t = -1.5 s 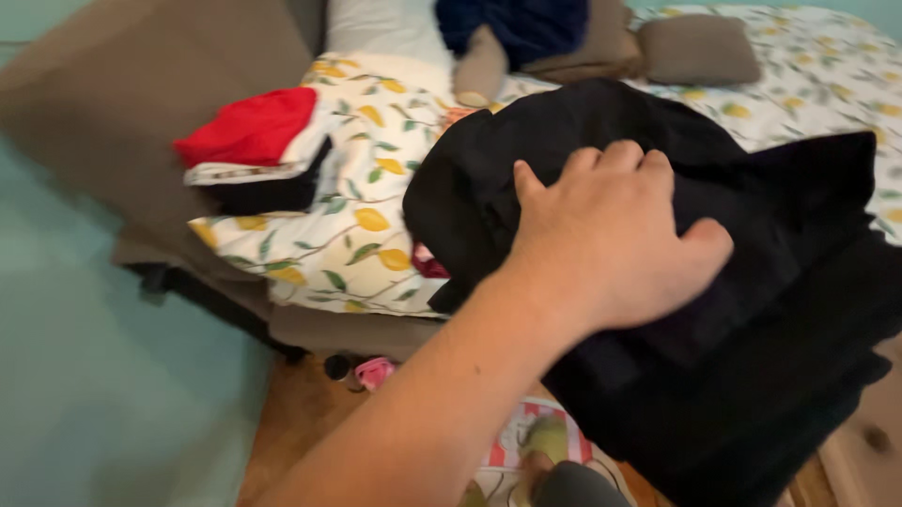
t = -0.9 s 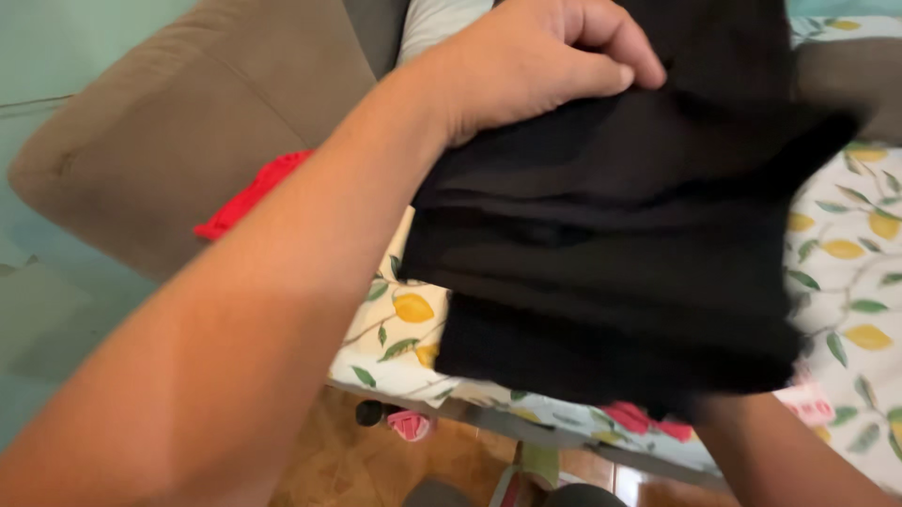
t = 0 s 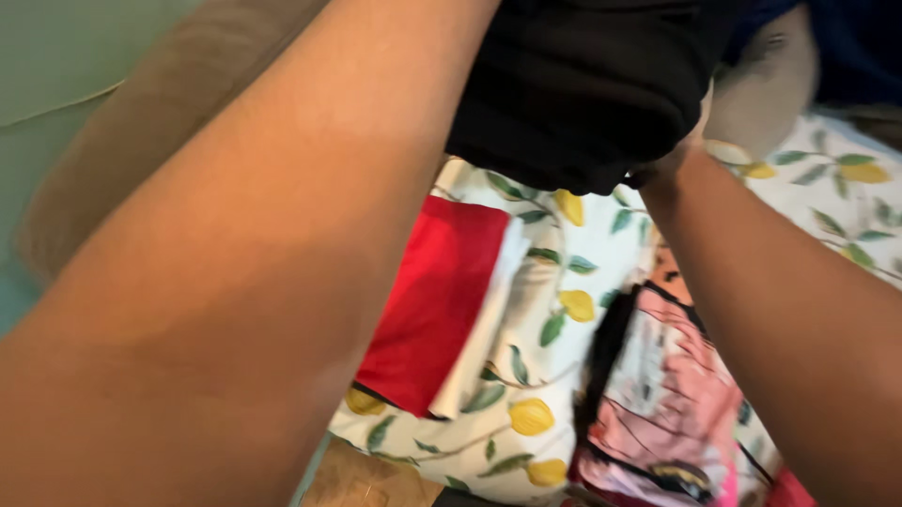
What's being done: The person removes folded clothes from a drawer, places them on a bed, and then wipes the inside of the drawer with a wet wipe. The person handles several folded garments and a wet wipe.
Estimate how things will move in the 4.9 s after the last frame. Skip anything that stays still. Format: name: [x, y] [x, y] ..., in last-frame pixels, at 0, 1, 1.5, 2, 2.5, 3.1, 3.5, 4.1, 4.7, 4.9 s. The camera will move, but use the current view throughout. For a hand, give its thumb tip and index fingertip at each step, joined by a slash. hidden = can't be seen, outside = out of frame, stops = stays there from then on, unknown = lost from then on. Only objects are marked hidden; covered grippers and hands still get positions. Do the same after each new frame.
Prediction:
stack of folded black clothes: [578, 85] [545, 123] [535, 125] [573, 120] [553, 116] [553, 116] [553, 116] [553, 116] [553, 116] hidden
left hand: [567, 55]/outside [560, 169]/[538, 99] [542, 168]/[516, 94] [553, 164]/[523, 95] [530, 139]/[505, 87] [479, 284]/[433, 223] [509, 311]/[456, 243] outside/[742, 372] outside unknown
right hand: [642, 93]/[580, 91] [610, 133]/[643, 110] [489, 20]/outside [492, 86]/[519, 62] [489, 50]/[525, 14] [583, 171]/[634, 95] [754, 252]/[822, 144] outside outside unknown

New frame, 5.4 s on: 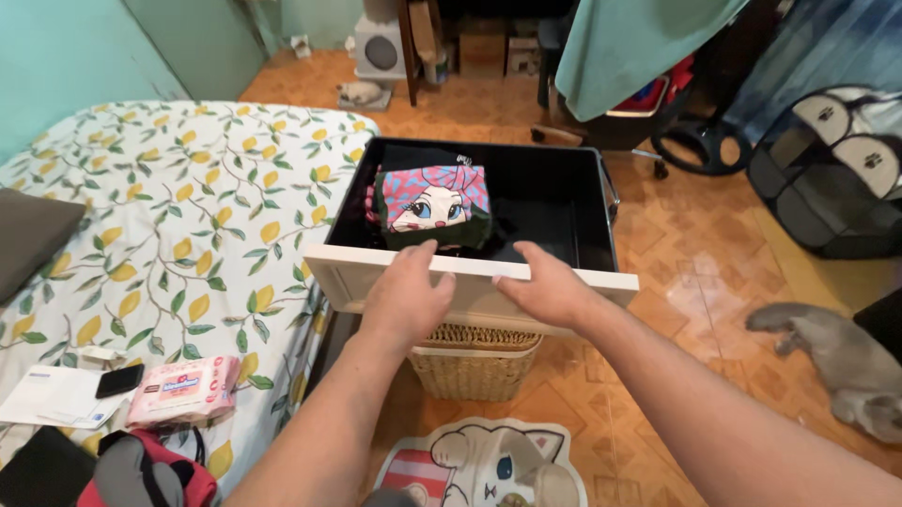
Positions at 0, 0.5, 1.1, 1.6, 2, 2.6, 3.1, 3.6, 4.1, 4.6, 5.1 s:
stack of folded clothes with pink cat-print shirt: [434, 204] [415, 193] [442, 179] [433, 154] [435, 146] [437, 143] [437, 143] [437, 143] [437, 143] [437, 143] [429, 180]
black and pink garment: hidden hidden hidden hidden hidden hidden [523, 170] [444, 113] [429, 138] [425, 134] [411, 153]
left hand: [448, 273]/[427, 240] [404, 215]/[394, 216] [410, 192]/[399, 207] [400, 152]/[399, 157] [406, 161]/[388, 137] [447, 154]/[440, 133] [442, 166]/[435, 144] [432, 93]/[433, 105] [408, 122]/[396, 120] [386, 129]/[386, 117] [426, 153]/[415, 134]
right hand: [497, 281]/[519, 244] [440, 209]/[475, 202] [465, 180]/[478, 168] [461, 152]/[462, 153] [459, 147]/[467, 150] [498, 196]/[515, 207] [522, 172]/[526, 170] [457, 103]/[452, 108] [454, 124]/[454, 127] [423, 152]/[413, 137] [488, 214]/[482, 216]

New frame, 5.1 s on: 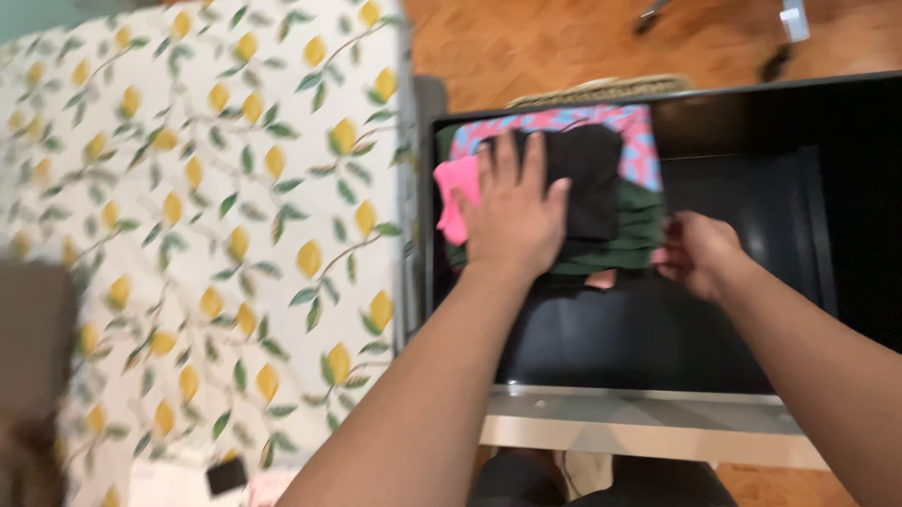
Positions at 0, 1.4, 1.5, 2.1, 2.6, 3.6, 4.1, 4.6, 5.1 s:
stack of folded clothes with pink cat-print shirt: [564, 197] [694, 270] [714, 282] outside outside outside outside outside outside
black and pink garment: [536, 187] [661, 251] [660, 241] [446, 379] outside outside outside outside outside
left hand: [568, 186]/[535, 133] [775, 321]/[723, 208] outside/[836, 249] unknown
right hand: [675, 221]/[662, 228] [670, 256]/[629, 268] [667, 276]/[622, 291] [572, 498]/outside outside outside outside outside outside

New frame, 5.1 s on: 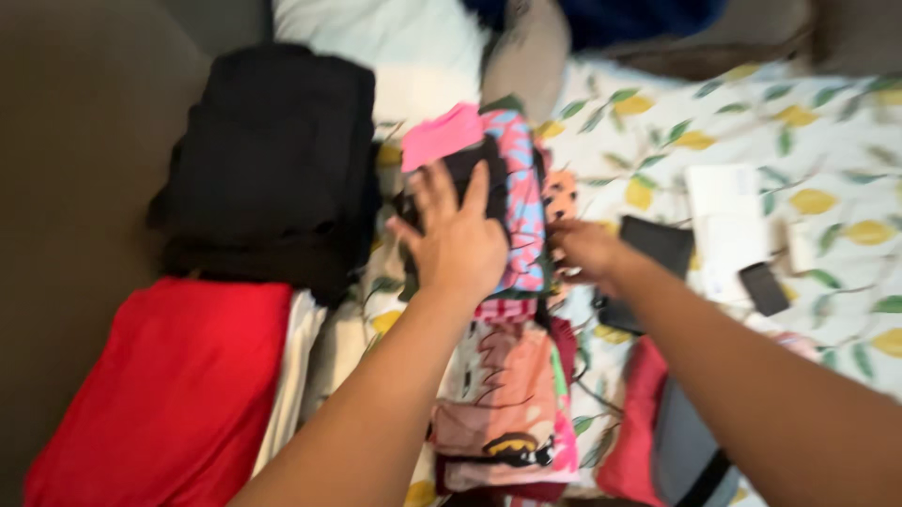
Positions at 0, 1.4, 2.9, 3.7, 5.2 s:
stack of folded clothes with pink cat-print shirt: [493, 211] [453, 205] stops
black and pink garment: [451, 169] [417, 128] [417, 128] [417, 128] hidden
left hand: [495, 220]/[475, 161] [672, 416]/[655, 321] outside outside [744, 350]/[729, 347]
right hand: [551, 241]/[541, 231] outside outside outside [763, 357]/[800, 348]

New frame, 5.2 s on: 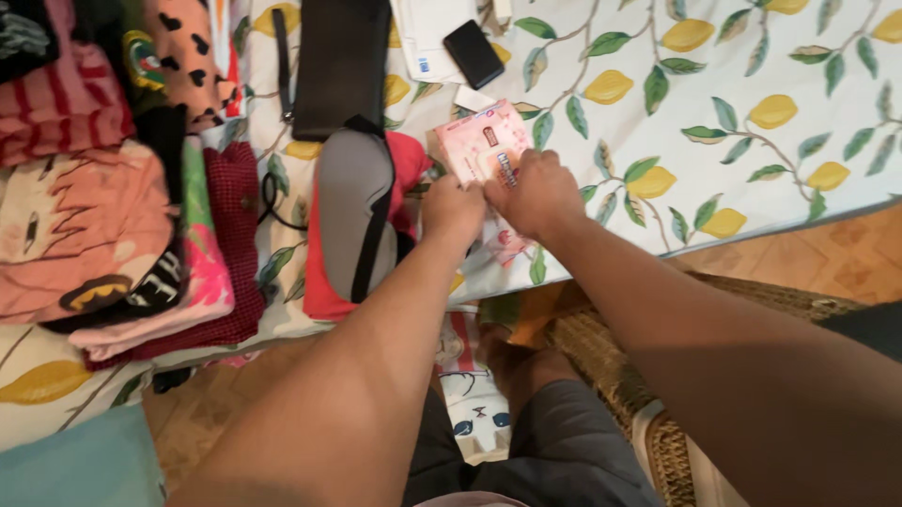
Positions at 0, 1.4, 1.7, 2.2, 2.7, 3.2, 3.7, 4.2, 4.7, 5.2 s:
pink wet wipes pack: [493, 169] [515, 203] [518, 204] [511, 196] [514, 193] [516, 195] [509, 193] [515, 190] [528, 180] [515, 186]
white wet wipe: hidden hidden hidden hidden hidden hidden hidden hidden [527, 163] [529, 184]
left hand: [476, 182]/[473, 184] [528, 228]/[515, 200] [509, 220]/[513, 201] [505, 205]/[516, 183] [509, 202]/[519, 185] [508, 208]/[522, 187] [512, 219]/[512, 205] [508, 188]/[508, 183] [513, 150]/[515, 128] [496, 152]/[498, 143]
right hand: [486, 184]/[529, 167] [566, 207]/[587, 188] [537, 218]/[528, 222] [524, 204]/[524, 209] [586, 168]/[570, 176] [588, 159]/[568, 169] [595, 170]/[581, 168] [574, 169]/[561, 173] [527, 184]/[528, 186] [557, 160]/[548, 167]

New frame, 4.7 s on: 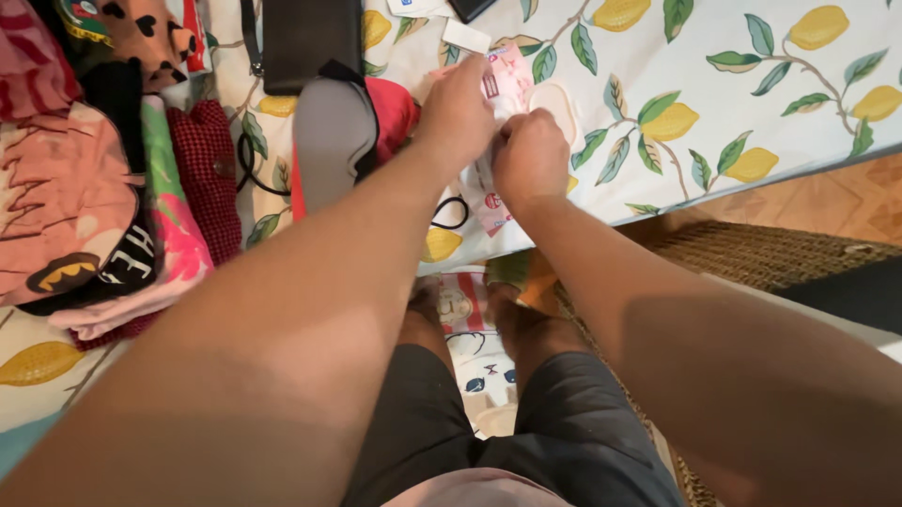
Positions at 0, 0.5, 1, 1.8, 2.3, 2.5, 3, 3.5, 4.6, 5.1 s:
pink wet wipes pack: [500, 134] [490, 143] [486, 133] [481, 139] [492, 255] [492, 255] [492, 255] hidden hidden hidden
white wet wipe: [500, 115] [501, 138] [491, 142] [493, 139] outside hidden hidden hidden hidden hidden
left hand: [484, 102]/[485, 77] [468, 107]/[470, 97] [474, 90]/[473, 87] [465, 110]/[468, 118] [647, 239]/[653, 161] unknown
right hand: [502, 139]/[504, 142] [528, 107]/[520, 117] [501, 132]/[506, 134] [522, 99]/[518, 114] outside unknown

